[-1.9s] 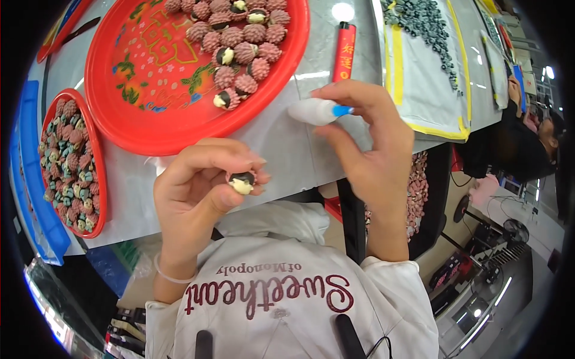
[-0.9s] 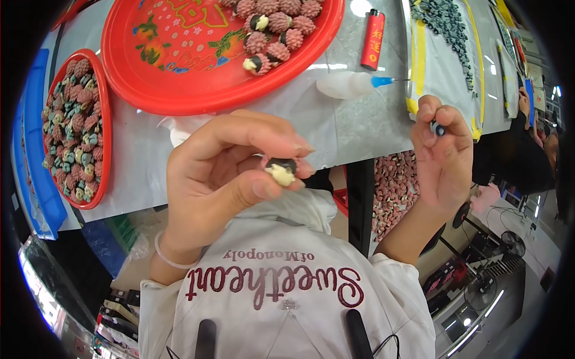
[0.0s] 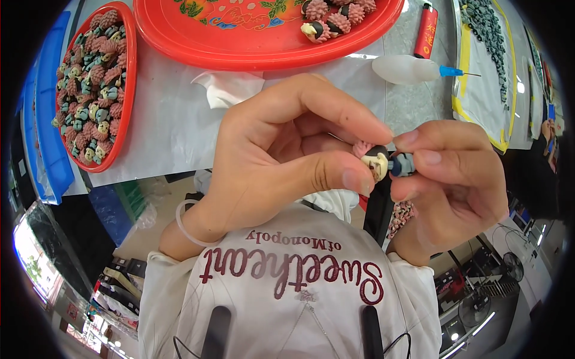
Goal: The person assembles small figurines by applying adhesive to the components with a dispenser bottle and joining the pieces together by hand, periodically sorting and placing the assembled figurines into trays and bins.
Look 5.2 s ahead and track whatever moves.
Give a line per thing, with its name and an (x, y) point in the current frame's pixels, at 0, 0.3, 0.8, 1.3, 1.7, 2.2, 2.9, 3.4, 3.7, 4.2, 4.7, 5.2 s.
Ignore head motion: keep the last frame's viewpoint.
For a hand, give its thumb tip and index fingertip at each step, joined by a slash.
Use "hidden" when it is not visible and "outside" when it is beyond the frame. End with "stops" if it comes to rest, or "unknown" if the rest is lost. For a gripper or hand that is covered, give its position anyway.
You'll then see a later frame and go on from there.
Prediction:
glue bottle with blue needle tip: (410, 70) (410, 70) (410, 70) (410, 70) (410, 70) (410, 70) (410, 70) (410, 70) (392, 68) (470, 120) (478, 136) (470, 171)
figurine head with pink hat: (373, 160) (369, 158) (338, 129) (161, 100) hidden hidden hidden hidden hidden hidden hidden hidden
small blue-grey figurine body: (402, 164) (393, 163) (346, 140) (167, 121) hidden hidden hidden hidden hidden hidden hidden hidden
figurine head with pink hat: hidden hidden hidden hidden hidden hidden hidden hidden (329, 109) (350, 125) (357, 128) (350, 124)
left hand: (377, 196)/(363, 125) (368, 197)/(363, 130) (351, 179)/(341, 100) (199, 144)/(134, 70) (86, 107)/(78, 91) (91, 87)/(82, 71) (287, 16)/outside (249, 6)/outside (346, 148)/(349, 108) (352, 139)/(353, 108) (360, 147)/(360, 106) (351, 135)/(352, 101)
right hand: (389, 196)/(425, 162) (380, 179)/(413, 165) (336, 211)/(365, 135) (355, 180)/(381, 135) (354, 154)/(355, 135) (356, 151)/(352, 137) (372, 149)/(373, 136) (443, 126)/(452, 110) (392, 98)/(406, 67) (483, 152)/(474, 101) (514, 164)/(487, 104) (485, 226)/(497, 150)

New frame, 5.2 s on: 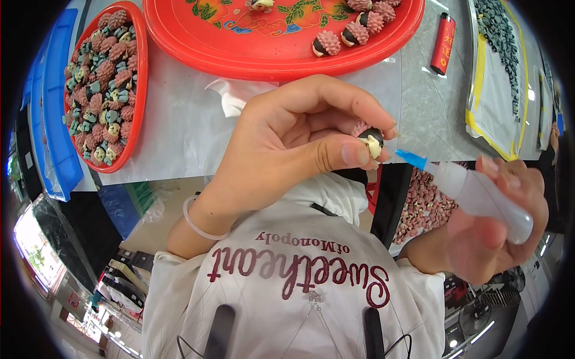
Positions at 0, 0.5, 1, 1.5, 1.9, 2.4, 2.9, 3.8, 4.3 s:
glue bottle with blue needle tip: (480, 197) (505, 164) (435, 90) stops
figurine head with pink hat: (368, 141) (375, 137) (366, 148) (366, 150) (386, 153) (398, 168) (399, 179) (395, 174) (373, 156)
small blue-grey figurine body: hidden hidden hidden (511, 102) (491, 153) (447, 179) (428, 186) (414, 177) (349, 168)
left hand: (370, 154)/(370, 116) (378, 145)/(375, 113) (363, 161)/(366, 127) (364, 159)/(368, 128) (395, 167)/(376, 119) (404, 184)/(392, 129) (410, 200)/(390, 136) (398, 207)/(390, 150) (401, 221)/(407, 156)
right hand: (488, 248)/(507, 175) (510, 219)/(518, 156) (460, 113)/(467, 86) (514, 111)/(516, 101) (507, 161)/(491, 126) (468, 191)/(454, 147) (423, 218)/(452, 182) (392, 200)/(426, 181) (380, 187)/(430, 173)

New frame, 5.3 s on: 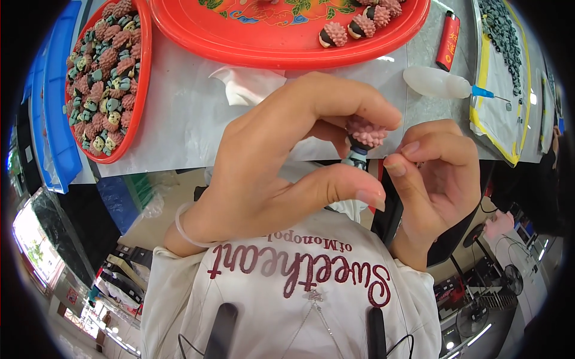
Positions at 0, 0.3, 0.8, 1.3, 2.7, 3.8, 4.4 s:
glue bottle with blue needle tip: (438, 83) (438, 83) (438, 83) (438, 83) (438, 83) (494, 166) (479, 191)
figurine head with pink hat: (367, 133) (133, 60) hidden hidden hidden hidden hidden
small blue-grey figurine body: (357, 157) (135, 80) hidden hidden hidden hidden hidden
figurine head with pink hat: outside outside outside outside hidden (365, 135) (361, 132)
left hand: (376, 232)/(370, 104) (185, 100)/(149, 40) (83, 85)/(73, 69) (93, 77)/(88, 54) (260, 22)/(270, 8) (368, 159)/(368, 110) (366, 143)/(364, 105)
right hand: (386, 162)/(415, 151) (379, 154)/(405, 148) (380, 133)/(402, 131) unknown

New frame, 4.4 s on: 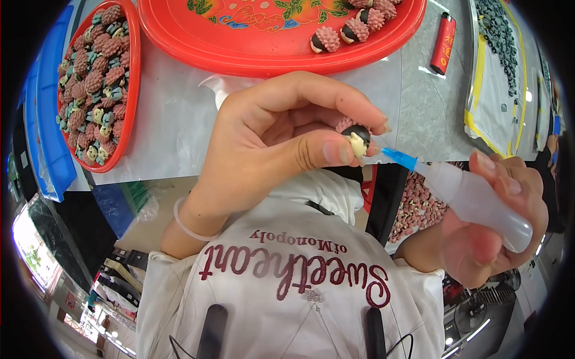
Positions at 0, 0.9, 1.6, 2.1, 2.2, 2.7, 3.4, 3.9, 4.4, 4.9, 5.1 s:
glue bottle with blue needle tip: (474, 201) (425, 87) stops
figurine head with pink hat: (355, 139) (361, 146) (403, 176) (398, 182) (395, 182) (391, 171) (327, 129) (70, 123) hidden hidden hidden
small blue-grey figurine body: hidden (509, 113) (481, 186) (420, 186) (417, 187) (410, 174) (320, 159) hidden hidden hidden hidden
pile of pink figurine heads: (361, 22) (361, 22) (361, 22) (361, 22) (361, 22) (361, 22) (361, 22) (361, 22) outside (341, 7) (334, 8)
left hand: (360, 153)/(358, 111) (359, 164)/(358, 122) (410, 198)/(393, 134) (406, 205)/(387, 141) (405, 211)/(388, 138) (388, 211)/(387, 143) (331, 186)/(344, 106) (73, 115)/(70, 85) outside outside (354, 9)/outside
right hand: (469, 272)/(501, 181) (516, 113)/(521, 110) (493, 200)/(487, 160) (401, 211)/(438, 192) (400, 204)/(441, 192) (389, 189)/(429, 177) (388, 148)/(403, 131) (391, 133)/(394, 124) (404, 125)/(408, 118) (402, 122)/(407, 114) (403, 120)/(404, 112)

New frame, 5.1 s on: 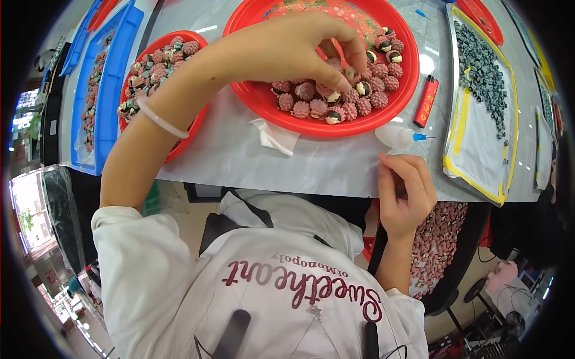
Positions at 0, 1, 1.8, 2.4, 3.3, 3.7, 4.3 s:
glue bottle with blue needle tip: (396, 136) (438, 186) (417, 213) (430, 151) (405, 147) stops
figurine head with pink hat: hidden (339, 173) (346, 178) (350, 177) (344, 178) (365, 190) (364, 200)
small blue-grey figurine body: hidden hidden hidden hidden (485, 166) (430, 199) (380, 208)
pile of pink figurine heads: (341, 83) (324, 89) stops
left hand: (349, 86)/(362, 71) (335, 190)/(347, 164) (345, 192)/(352, 162) (342, 187)/(354, 162) (342, 187)/(347, 165) (362, 196)/(362, 167) (357, 218)/(360, 183)
right hand: (388, 165)/(387, 158) (444, 207)/(460, 169) (424, 285)/(446, 211) (423, 164)/(450, 148) (490, 167)/(495, 157) (438, 212)/(436, 191) (364, 224)/(394, 212)

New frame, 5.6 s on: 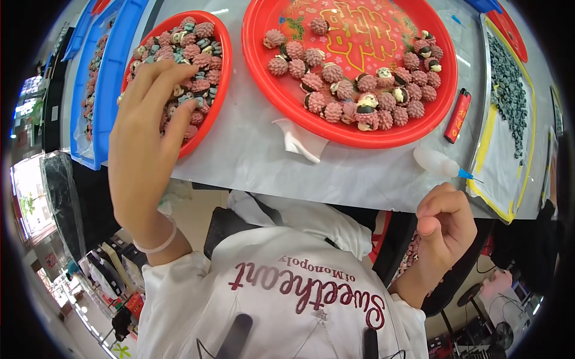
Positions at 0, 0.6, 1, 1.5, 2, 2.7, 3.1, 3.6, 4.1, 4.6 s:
glue bottle with blue needle tip: (438, 162) (438, 162) (450, 203) (470, 228) (458, 245) (450, 163) (443, 163) stops
figurine head with pink hat: hidden (342, 86) (379, 181) (384, 195) (385, 193) (386, 188) (386, 192) (385, 195) (382, 199) (396, 217)
small blue-grey figurine body: hidden hidden hidden hidden hidden hidden hidden hidden (510, 199) (449, 225)
left hand: (186, 103)/(191, 75) (349, 100)/(365, 82) (388, 213)/(394, 171) (383, 216)/(388, 173) (389, 211)/(389, 170) (385, 202)/(387, 167) (384, 206)/(387, 174) (387, 207)/(385, 176) (379, 212)/(392, 178) (396, 233)/(396, 194)
right hand: (417, 227)/(429, 213) (454, 187)/(468, 181) (442, 226)/(457, 171) (461, 272)/(489, 207) (449, 291)/(480, 227) (437, 170)/(461, 157) (518, 143)/(521, 137) (514, 142)/(517, 137) (511, 213)/(511, 198) (458, 239)/(457, 214)

